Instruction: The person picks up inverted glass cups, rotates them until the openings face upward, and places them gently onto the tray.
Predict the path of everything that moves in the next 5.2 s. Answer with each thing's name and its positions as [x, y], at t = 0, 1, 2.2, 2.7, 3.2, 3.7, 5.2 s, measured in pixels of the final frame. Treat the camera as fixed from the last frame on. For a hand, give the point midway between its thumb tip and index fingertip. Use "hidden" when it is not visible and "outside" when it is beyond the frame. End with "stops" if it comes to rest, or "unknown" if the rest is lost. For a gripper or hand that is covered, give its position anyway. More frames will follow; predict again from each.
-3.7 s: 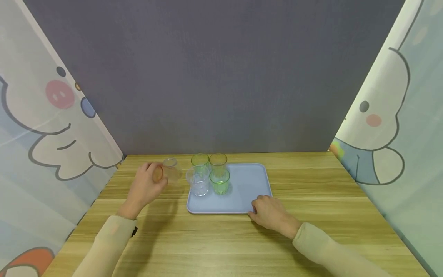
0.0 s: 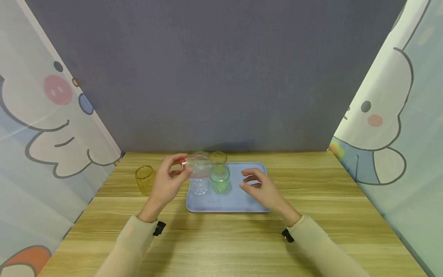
pink glass cup: [197, 166] [209, 164] [226, 177] [230, 181] [231, 179] [233, 177] [237, 169]
left hand: [186, 163] [197, 163] [217, 176] [221, 178] [222, 177] [223, 173] [215, 195]
right hand: [241, 181] [241, 174] [239, 175] [238, 178] [240, 178] [242, 176] [247, 165]

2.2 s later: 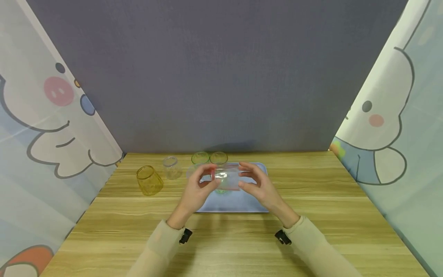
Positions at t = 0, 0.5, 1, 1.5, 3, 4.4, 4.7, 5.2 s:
pink glass cup: [226, 177] [231, 181] [232, 179] [233, 176] [238, 168] [243, 167] stops
left hand: [218, 175] [222, 178] [223, 177] [223, 173] [215, 195] [210, 213] [208, 215] [207, 217]
right hand: [239, 175] [239, 178] [241, 178] [243, 175] [248, 165] [247, 164] stops

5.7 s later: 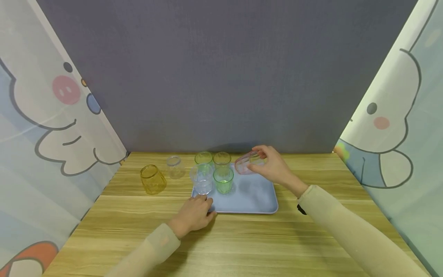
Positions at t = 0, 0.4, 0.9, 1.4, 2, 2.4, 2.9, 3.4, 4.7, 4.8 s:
pink glass cup: [248, 163] [248, 160] [248, 157] [245, 154] [244, 153] [244, 155] [243, 159] [243, 163] stops
right hand: [251, 159] [250, 156] [247, 153] [244, 149] [241, 149] [241, 152] [240, 158] [239, 160] stops

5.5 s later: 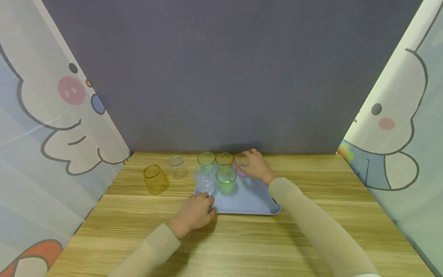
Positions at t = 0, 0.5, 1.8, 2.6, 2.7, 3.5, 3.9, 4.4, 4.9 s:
left hand: [210, 215] [206, 205] [178, 177] [165, 172] [163, 171] [154, 170] stops
right hand: [240, 161] [243, 162] [247, 169] [247, 179] [247, 181] [246, 193] [250, 205] [255, 216] [258, 219]

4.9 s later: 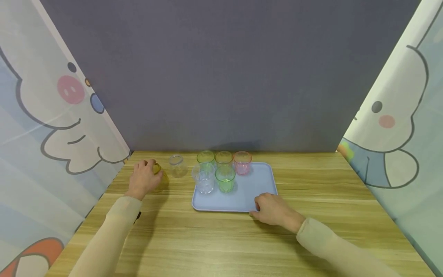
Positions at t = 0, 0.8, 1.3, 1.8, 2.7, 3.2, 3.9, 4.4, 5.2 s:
amber yellow glass cup: [156, 173] [157, 175] [160, 179] [159, 174] [163, 169] [165, 167] [166, 167] [170, 167] [179, 168]
left hand: [153, 168] [153, 169] [152, 169] [148, 166] [145, 159] [146, 160] [148, 163] [151, 164] [162, 165]
right hand: [257, 218] [257, 217] [257, 218] [257, 217] [257, 218] [257, 218] [256, 218] [254, 208] [244, 184]

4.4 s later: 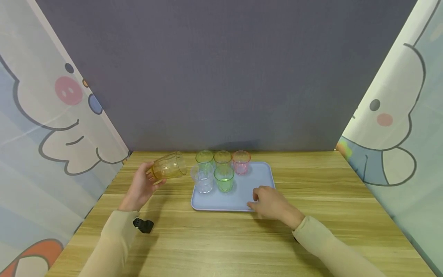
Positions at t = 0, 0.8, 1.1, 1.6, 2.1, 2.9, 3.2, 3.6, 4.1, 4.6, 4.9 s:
amber yellow glass cup: [168, 167] [178, 168] [181, 169] [189, 171] [195, 174] [209, 183] [214, 184] [219, 185] [222, 185] [225, 183] [228, 182]
left hand: [149, 164] [161, 165] [165, 166] [173, 167] [179, 170] [193, 177] [198, 178] [203, 178] [206, 179] [202, 174] [199, 165]
right hand: [253, 208] [243, 184] [242, 180] [240, 174] [237, 174] [229, 180] [227, 182] [227, 181] [231, 182] [234, 179] [237, 178]

